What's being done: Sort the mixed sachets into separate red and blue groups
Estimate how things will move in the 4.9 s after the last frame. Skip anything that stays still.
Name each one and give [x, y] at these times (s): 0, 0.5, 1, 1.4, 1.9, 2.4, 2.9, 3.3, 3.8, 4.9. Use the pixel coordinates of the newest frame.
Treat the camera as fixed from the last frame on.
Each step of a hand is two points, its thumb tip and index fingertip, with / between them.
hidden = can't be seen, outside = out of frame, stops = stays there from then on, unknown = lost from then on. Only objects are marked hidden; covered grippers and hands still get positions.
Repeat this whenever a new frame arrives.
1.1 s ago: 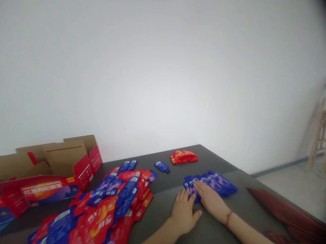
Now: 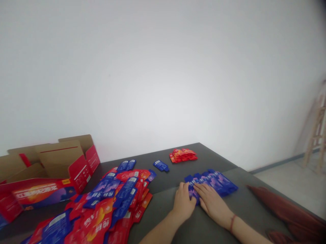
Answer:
blue sachet: [161, 166] [161, 166] [159, 166] [158, 167] [172, 196] [161, 212] [168, 203] [172, 209] [173, 214] [213, 181]
left hand: [191, 198]/[189, 184] [178, 205]/[184, 195] [175, 203]/[180, 200] [174, 202]/[178, 199] [168, 197]/[170, 195] [162, 207]/[160, 199] [156, 216]/[157, 199] [163, 212]/[169, 210] [160, 218]/[171, 215] [166, 227]/[170, 211]
right hand: [200, 198]/[192, 188] [199, 199]/[192, 187] [160, 173]/[160, 167] [158, 171]/[159, 167] [181, 191]/[177, 195] [166, 225]/[161, 199] [172, 208]/[164, 202] [175, 209]/[170, 206] [180, 219]/[167, 214] [215, 180]/[207, 175]

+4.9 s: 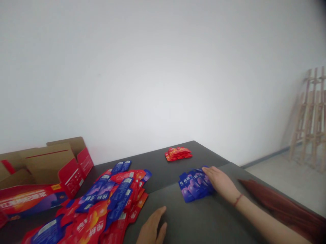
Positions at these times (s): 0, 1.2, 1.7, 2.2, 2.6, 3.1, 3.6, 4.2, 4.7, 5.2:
red sachet: outside outside outside [158, 241] [165, 229] [165, 228] [167, 220] [170, 215] [180, 167] [175, 151]
left hand: [162, 226]/[165, 210] [150, 208]/[154, 200] [144, 200]/[149, 195] [143, 201]/[147, 197] [148, 208]/[154, 199] outside/[162, 211] [158, 229]/[163, 215] [165, 209]/[161, 222] [168, 169]/[170, 175] [175, 162]/[175, 154]
right hand: [208, 177]/[201, 171] outside outside outside [174, 216]/[168, 219] outside/[166, 218] [176, 226]/[166, 219] [174, 211]/[168, 216] [183, 164]/[183, 169] [182, 150]/[176, 148]

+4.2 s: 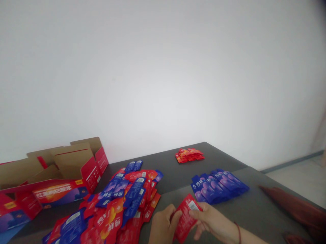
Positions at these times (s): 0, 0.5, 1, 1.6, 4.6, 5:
red sachet: [186, 217] [194, 170] [187, 152] hidden hidden hidden
left hand: [178, 210]/[175, 223] [180, 170]/[182, 176] [186, 163]/[186, 155] [187, 162]/[187, 154] [183, 163]/[183, 154] [185, 163]/[183, 158]
right hand: [189, 213]/[183, 217] [196, 166]/[195, 170] [193, 151]/[187, 149] unknown

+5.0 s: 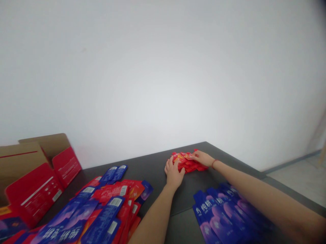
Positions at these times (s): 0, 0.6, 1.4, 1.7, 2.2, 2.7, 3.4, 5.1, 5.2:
stack of red sachets: [186, 162] [187, 163] [187, 162] [188, 163] [188, 163] [185, 164] [185, 160] [183, 156] [183, 156]
left hand: [182, 170]/[180, 162] [187, 171]/[184, 161] [190, 175]/[192, 163] [190, 174]/[193, 166] [191, 174]/[192, 165] [188, 172]/[189, 163] [184, 170]/[182, 159] [182, 165]/[180, 154] [181, 165]/[180, 154]
right hand: [189, 158]/[191, 159] [187, 167]/[186, 160] [188, 166]/[184, 156] [195, 152]/[195, 150] unknown

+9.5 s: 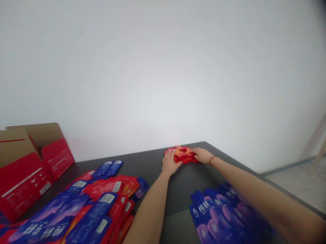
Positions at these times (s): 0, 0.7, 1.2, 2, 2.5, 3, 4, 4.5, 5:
left hand: [181, 163]/[175, 151] [182, 163]/[178, 152] [182, 163]/[178, 152] [181, 163]/[177, 151] [181, 163]/[177, 151] [181, 161]/[176, 150] [176, 158]/[175, 154] [178, 158]/[175, 154] unknown

